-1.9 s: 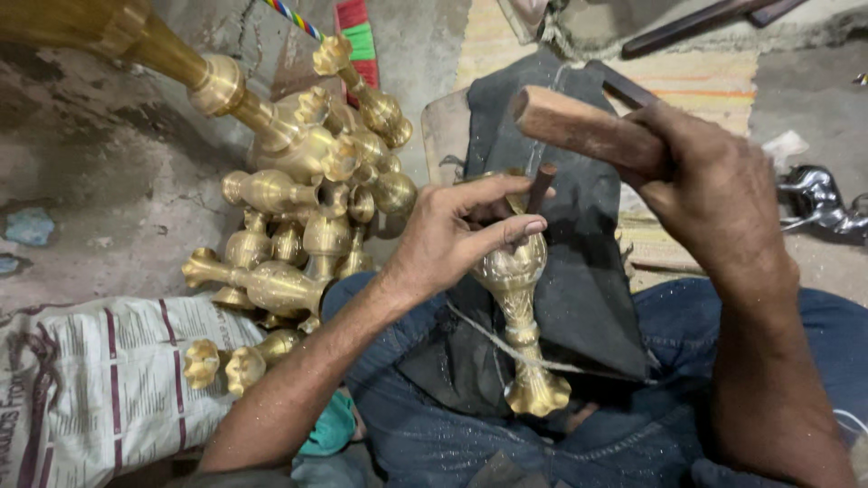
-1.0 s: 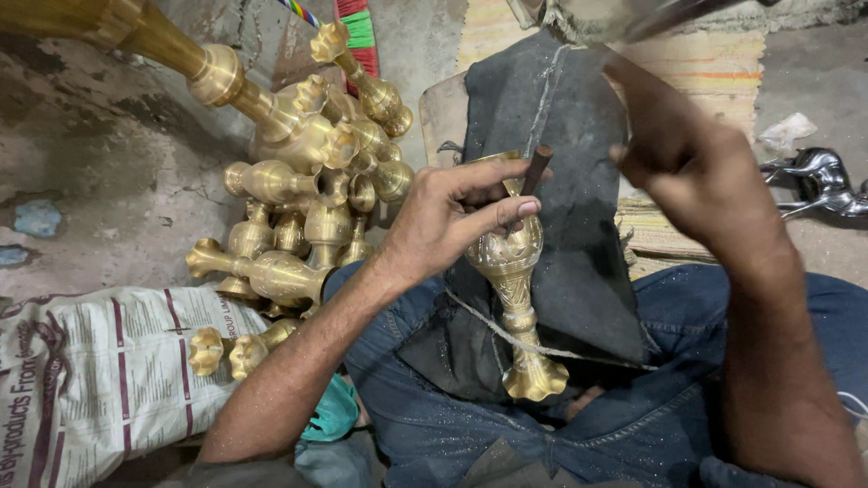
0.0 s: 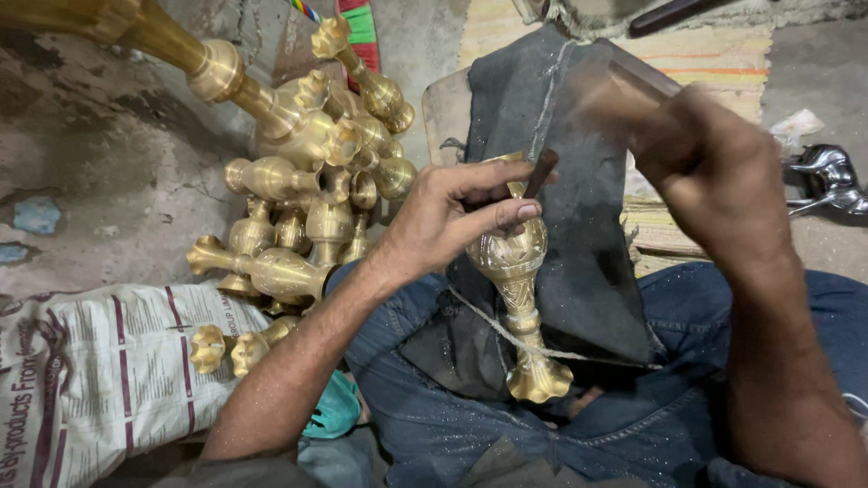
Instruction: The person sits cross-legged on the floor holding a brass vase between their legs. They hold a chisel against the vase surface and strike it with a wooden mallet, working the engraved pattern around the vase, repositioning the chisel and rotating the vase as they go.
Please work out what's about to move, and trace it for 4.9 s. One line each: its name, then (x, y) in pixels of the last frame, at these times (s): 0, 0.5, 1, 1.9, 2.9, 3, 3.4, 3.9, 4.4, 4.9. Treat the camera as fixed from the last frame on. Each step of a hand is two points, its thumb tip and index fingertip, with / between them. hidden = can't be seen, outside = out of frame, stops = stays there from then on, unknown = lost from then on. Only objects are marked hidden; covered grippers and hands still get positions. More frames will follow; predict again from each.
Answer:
small metal chisel: (534, 183) (534, 187) (530, 191) (531, 193) (528, 197) (527, 197) (522, 200) (517, 194) (419, 174) (428, 162)
wooden mallet stick: (631, 115) (684, 90) (611, 148) (628, 140) (676, 127) (624, 148) (606, 155) (675, 108) (540, 159) (525, 185)
left hand: (525, 212)/(537, 167) (521, 216)/(536, 173) (522, 218)/(538, 187) (517, 223)/(540, 183) (511, 223)/(537, 184) (512, 222)/(538, 184) (510, 221)/(530, 187) (494, 213)/(521, 179) (418, 177)/(413, 148) (437, 171)/(431, 143)
right hand: (624, 159)/(655, 148) (631, 157)/(643, 143) (631, 156)/(660, 138) (626, 150)/(659, 140) (629, 154)/(652, 145) (632, 143)/(667, 143) (628, 154)/(659, 142) (629, 158)/(662, 134) (523, 253)/(529, 130) (519, 268)/(531, 151)

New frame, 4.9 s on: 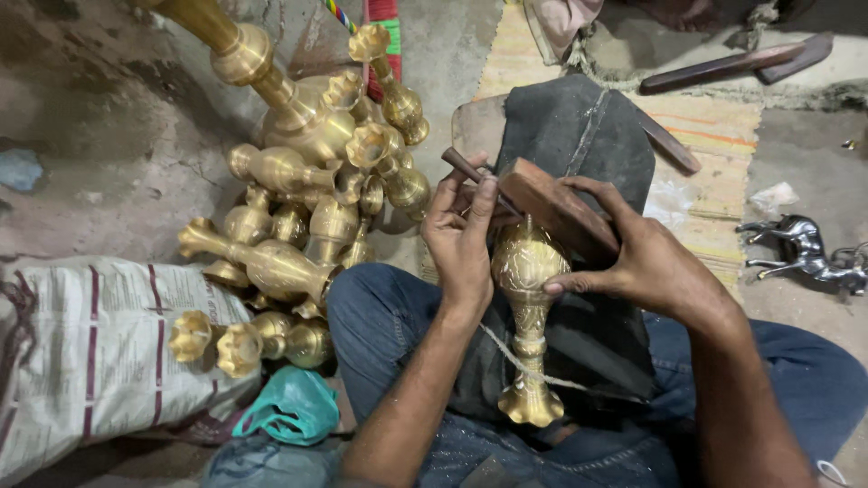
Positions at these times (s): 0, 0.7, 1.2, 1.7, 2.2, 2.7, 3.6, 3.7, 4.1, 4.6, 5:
small metal chisel: (477, 178) (562, 230) (578, 245) (580, 235) (579, 237) (581, 237) (579, 227) stops
wooden mallet stick: (563, 213) (612, 178) (644, 184) (707, 149) (640, 198) (666, 177) (651, 176) (724, 152) (639, 191) (667, 166) (636, 188)
left hand: (488, 187)/(481, 160) (561, 253)/(553, 225) (571, 268)/(578, 226) (576, 262)/(575, 217) (575, 266)/(579, 222) (572, 266)/(573, 223) (577, 259)/(576, 215) (582, 259)/(579, 210) (582, 257)/(578, 213) (574, 256)/(574, 214) (575, 256)/(582, 210)
right hand: (550, 290)/(569, 182) (647, 206)/(652, 148) (687, 195)/(710, 168) (675, 204)/(693, 188) (672, 213)/(699, 195) (662, 212)/(690, 187) (686, 185)/(716, 168) (673, 183)/(700, 183) (674, 208)/(689, 196) (651, 203)/(679, 180) (652, 200)/(674, 187)

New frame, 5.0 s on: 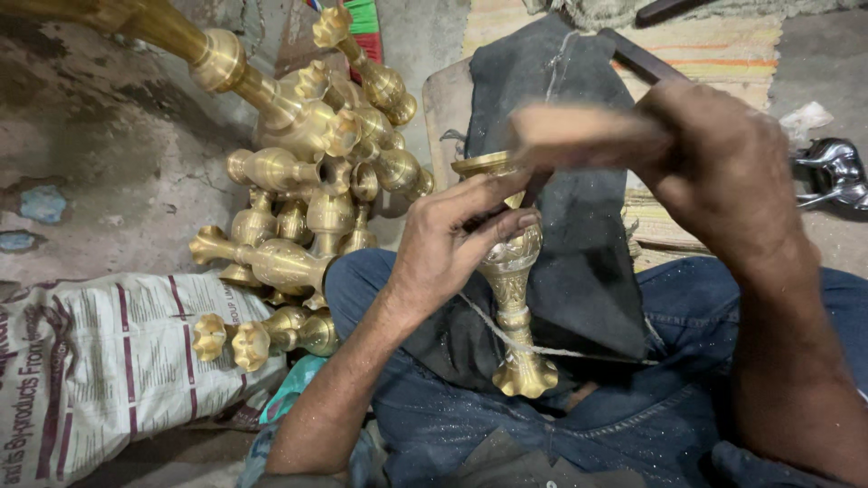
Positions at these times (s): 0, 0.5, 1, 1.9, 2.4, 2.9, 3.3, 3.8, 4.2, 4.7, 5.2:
small metal chisel: (532, 191) (518, 180) (529, 188) (532, 182) (530, 186) (526, 178) (524, 180) (525, 180) (523, 181) (520, 183) (511, 172)
wooden mallet stick: (597, 138) (609, 123) (600, 139) (643, 95) (594, 138) (612, 111) (602, 134) (599, 131) (591, 135) (596, 134) (581, 64)
left hand: (525, 222)/(527, 172) (519, 212)/(521, 169) (534, 220)/(528, 168) (530, 215)/(527, 166) (527, 218)/(527, 172) (527, 212)/(517, 164) (529, 209)/(518, 166) (529, 207)/(518, 164) (526, 208)/(523, 168) (521, 211)/(519, 169) (514, 206)/(512, 164)
right hand: (616, 149)/(636, 131) (631, 146)/(652, 118) (626, 157)/(642, 130) (622, 154)/(645, 126) (621, 158)/(639, 130) (645, 124)/(654, 93) (628, 154)/(647, 126) (632, 144)/(642, 123) (618, 157)/(637, 133) (629, 155)/(641, 132) (627, 82)/(647, 48)

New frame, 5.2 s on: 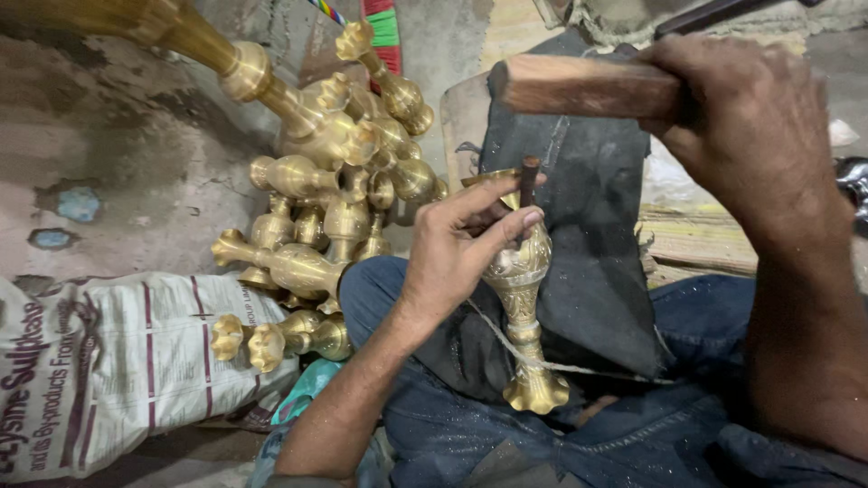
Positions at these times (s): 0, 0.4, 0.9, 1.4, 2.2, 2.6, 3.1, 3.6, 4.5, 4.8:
wooden mallet stick: (597, 88) (582, 135) (588, 135) (630, 87) (583, 144) (611, 98) (581, 142) (586, 133) (677, 75) (578, 148)
right hand: (641, 106)/(661, 76) (621, 145)/(627, 120) (616, 155)/(627, 126) (618, 160)/(649, 139) (611, 162)/(626, 127) (611, 167)/(615, 124) (617, 157)/(629, 135) (624, 151)/(631, 120) (626, 120)/(650, 103) (617, 170)/(634, 139)

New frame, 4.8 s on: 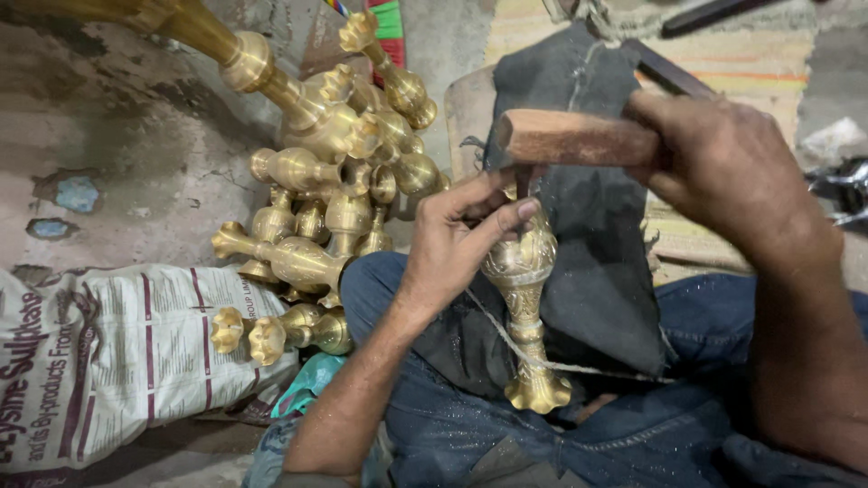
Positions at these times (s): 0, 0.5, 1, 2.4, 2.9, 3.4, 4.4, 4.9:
small metal chisel: (522, 186) (429, 229) (510, 218) (512, 223) (514, 222) (516, 216) (518, 216) (506, 215)
wooden mallet stick: (586, 140) (516, 192) (568, 131) (626, 118) (606, 159) (630, 131) (626, 141) (588, 143)
left hand: (527, 211)/(527, 174) (448, 235)/(430, 205) (526, 239)/(506, 201) (528, 245)/(511, 204) (529, 241)/(509, 200) (528, 244)/(512, 197) (521, 248)/(516, 202) (522, 238)/(499, 201)
right hand: (626, 162)/(644, 131) (529, 276)/(529, 163) (612, 178)/(618, 126) (651, 142)/(678, 111) (664, 150)/(684, 123) (674, 174)/(692, 138) (679, 178)/(686, 143) (677, 124)/(683, 93)

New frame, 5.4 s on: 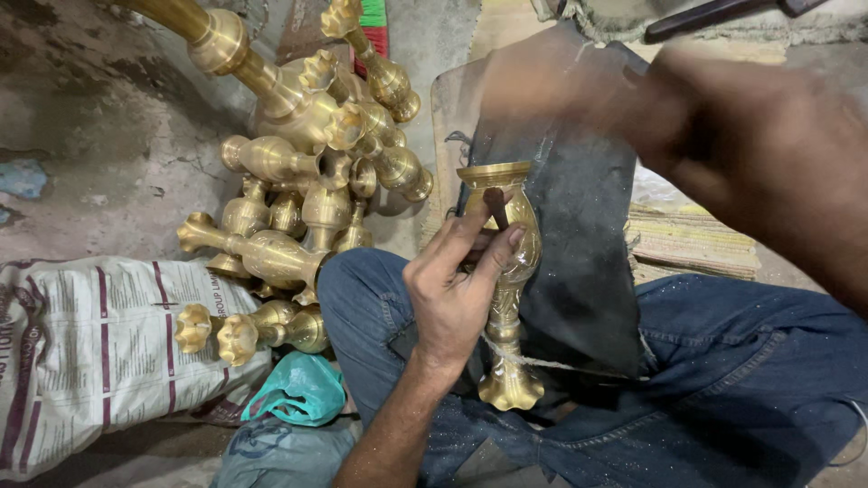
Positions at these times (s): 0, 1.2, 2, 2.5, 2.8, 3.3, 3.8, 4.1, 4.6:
wooden mallet stick: (583, 92) (589, 157) (583, 107) (596, 63) (567, 147) (574, 140) (588, 108) (618, 76) (599, 93)
right hand: (648, 153)/(667, 111) (651, 152)/(674, 128) (663, 100)/(671, 62) (636, 131)/(648, 101) (641, 139)/(643, 93) (650, 139)/(659, 108) (651, 138)/(670, 115) (656, 151)/(660, 120) (659, 126)/(684, 88)

